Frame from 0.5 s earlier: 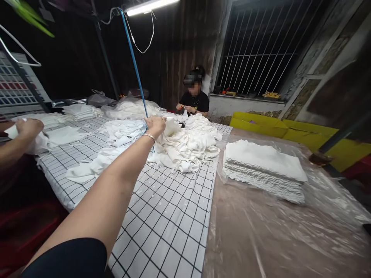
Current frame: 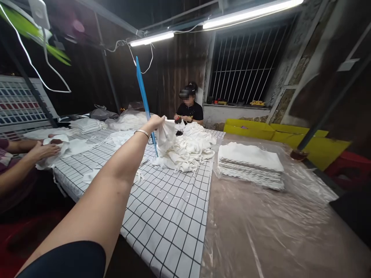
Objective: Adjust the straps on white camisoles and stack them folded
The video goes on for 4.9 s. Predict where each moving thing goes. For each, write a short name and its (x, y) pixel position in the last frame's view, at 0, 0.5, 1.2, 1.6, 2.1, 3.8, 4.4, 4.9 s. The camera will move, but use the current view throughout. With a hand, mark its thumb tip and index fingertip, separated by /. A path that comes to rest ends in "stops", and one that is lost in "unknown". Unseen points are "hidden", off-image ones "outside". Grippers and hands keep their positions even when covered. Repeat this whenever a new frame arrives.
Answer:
white camisole: (166, 137) (184, 151) (235, 187) (248, 214) (275, 208) (223, 211) (303, 263) (315, 212)

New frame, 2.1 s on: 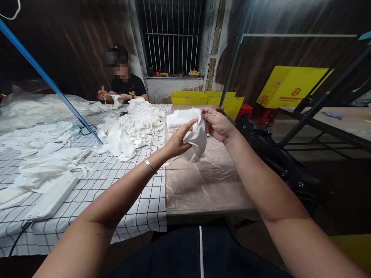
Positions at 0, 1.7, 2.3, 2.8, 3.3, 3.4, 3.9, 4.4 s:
white camisole: (195, 139) (172, 160) (198, 153) (201, 127) (197, 108) (192, 98) (193, 111) (198, 181)
right hand: (199, 108)/(203, 115) (204, 161)/(203, 159) (242, 121)/(242, 129) (251, 110)/(254, 114) (236, 101)/(241, 97) (230, 97)/(236, 94) (227, 104)/(233, 103) (239, 192)/(232, 194)

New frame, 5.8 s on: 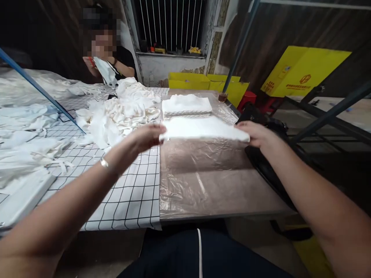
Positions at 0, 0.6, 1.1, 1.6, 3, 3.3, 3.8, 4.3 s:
white camisole: (203, 129) (201, 193) (196, 192) (192, 198) (193, 199) (195, 198) stops
left hand: (166, 131)/(164, 129) (177, 200)/(180, 189) (170, 169)/(167, 173) (187, 182)/(188, 170) (183, 167)/(182, 173) (182, 185)/(179, 181) (187, 181)/(184, 184) (187, 181)/(183, 186)

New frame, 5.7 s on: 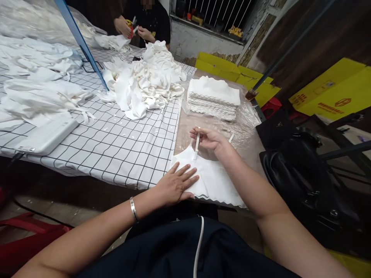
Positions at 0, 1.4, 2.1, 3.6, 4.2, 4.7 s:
left hand: (195, 197)/(200, 179) (239, 133)/(241, 131) (270, 111)/(272, 107) (229, 153)/(229, 153) (218, 174)/(216, 171) (221, 173)/(217, 174)
right hand: (194, 130)/(194, 130) (208, 183)/(211, 168) (247, 146)/(242, 153) (259, 195)/(253, 198) (242, 165)/(244, 164) (225, 167)/(229, 166)

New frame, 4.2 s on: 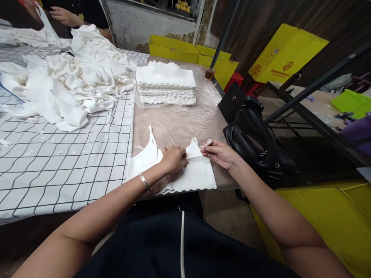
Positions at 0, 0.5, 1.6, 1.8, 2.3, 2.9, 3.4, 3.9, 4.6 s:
left hand: (186, 162)/(185, 159) (188, 159)/(185, 162) (189, 159)/(186, 162) (189, 159)/(186, 161) (188, 159)/(185, 163) (188, 157)/(187, 160) (188, 158)/(186, 163) (190, 172)/(191, 161) (147, 177)/(146, 175)
right hand: (201, 147)/(204, 145) (187, 154)/(193, 151) (188, 156)/(192, 154) (188, 156)/(190, 151) (189, 156)/(191, 153) (188, 154)/(196, 151) (192, 155)/(196, 154) (193, 146)/(196, 144) (206, 139)/(215, 142)

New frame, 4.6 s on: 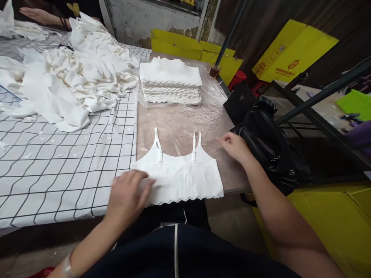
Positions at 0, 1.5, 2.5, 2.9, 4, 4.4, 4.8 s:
white camisole: (179, 178) (175, 73) stops
white camisole: hidden hidden (75, 100) (34, 96) (103, 181) (119, 168) (113, 168)
left hand: (154, 182)/(152, 179) (150, 75)/(148, 69) (109, 101)/(102, 100) (38, 31)/(26, 36) (104, 142)/(106, 138) (122, 167)/(118, 171) (114, 164)/(104, 166)
right hand: (214, 141)/(224, 145) (202, 68)/(203, 69) (196, 132)/(205, 128) (205, 147)/(214, 142) unknown

